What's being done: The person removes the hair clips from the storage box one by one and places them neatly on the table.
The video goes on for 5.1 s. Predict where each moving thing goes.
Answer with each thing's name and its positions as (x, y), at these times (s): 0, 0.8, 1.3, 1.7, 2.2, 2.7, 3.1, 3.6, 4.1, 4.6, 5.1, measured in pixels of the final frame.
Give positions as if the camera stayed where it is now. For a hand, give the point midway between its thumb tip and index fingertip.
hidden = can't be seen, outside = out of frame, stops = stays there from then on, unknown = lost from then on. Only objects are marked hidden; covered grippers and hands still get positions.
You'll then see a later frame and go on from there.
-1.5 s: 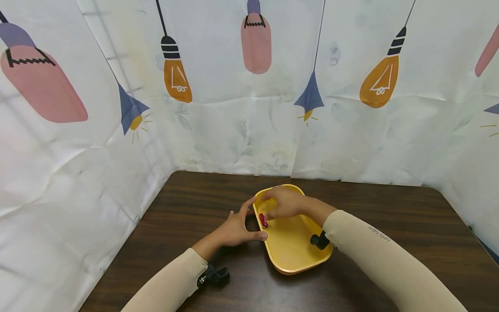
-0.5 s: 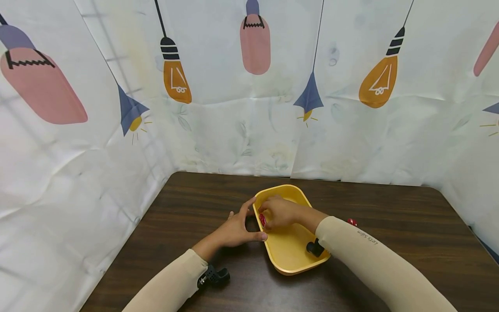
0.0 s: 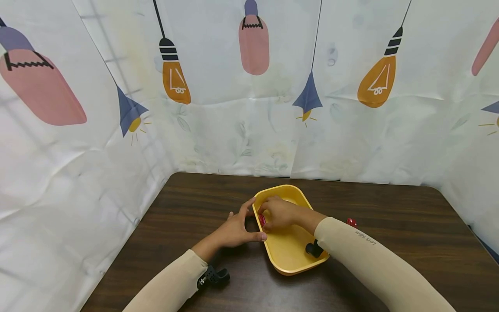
red hair clip: (262, 220) (263, 220) (265, 213) (271, 206) (278, 200) (289, 197) (298, 196) (311, 198) (324, 199) (334, 202) (345, 204)
right hand: (254, 224) (254, 225) (257, 217) (263, 211) (270, 204) (281, 201) (289, 200) (303, 199) (315, 202) (327, 204) (338, 206)

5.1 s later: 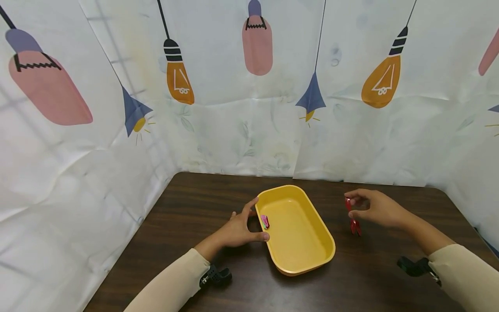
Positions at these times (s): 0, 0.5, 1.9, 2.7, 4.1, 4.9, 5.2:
red hair clip: (349, 205) (357, 211) (363, 228) stops
right hand: (342, 207) (351, 212) (356, 229) (356, 232) (330, 204) (309, 195) (303, 194)

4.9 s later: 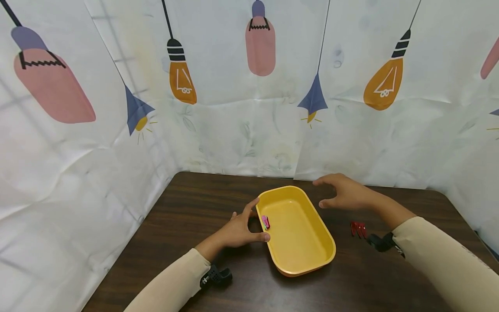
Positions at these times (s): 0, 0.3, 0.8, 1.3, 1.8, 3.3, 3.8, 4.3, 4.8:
right hand: (310, 196) (304, 194) (292, 193) (283, 195) (275, 199) (259, 219) (258, 223) stops

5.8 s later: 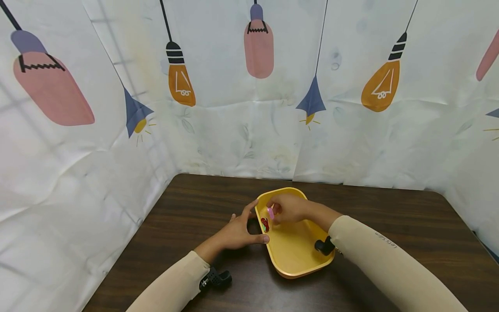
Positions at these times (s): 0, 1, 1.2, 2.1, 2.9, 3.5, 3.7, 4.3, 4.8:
pink hair clip: (271, 213) (288, 203) (293, 203) (318, 205) (337, 211) (350, 214) (355, 215) (365, 222) (369, 227)
right hand: (263, 218) (280, 207) (285, 207) (309, 208) (330, 213) (344, 216) (348, 217) (358, 224) (362, 231)

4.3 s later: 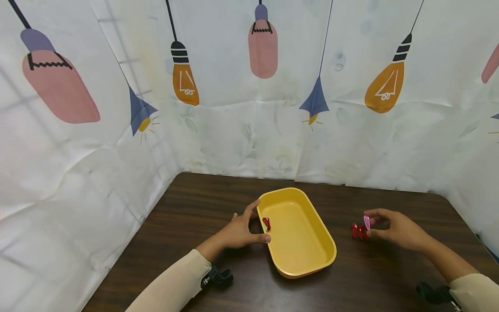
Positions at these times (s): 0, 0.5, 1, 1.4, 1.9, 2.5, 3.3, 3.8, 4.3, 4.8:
pink hair clip: (367, 223) (371, 228) (370, 231) stops
right hand: (360, 225) (364, 232) (362, 235) (362, 236) (361, 237) (354, 222) (327, 209) (310, 202) (299, 200) (288, 199)

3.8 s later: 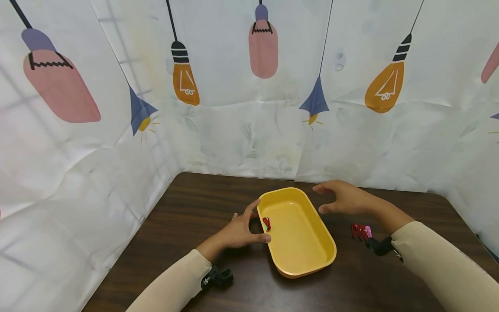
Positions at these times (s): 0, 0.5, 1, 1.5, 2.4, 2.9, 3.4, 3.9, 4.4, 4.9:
right hand: (310, 202) (299, 199) (288, 198) (280, 200) (265, 209) (260, 216) (259, 223) (259, 225) (260, 228) (260, 222)

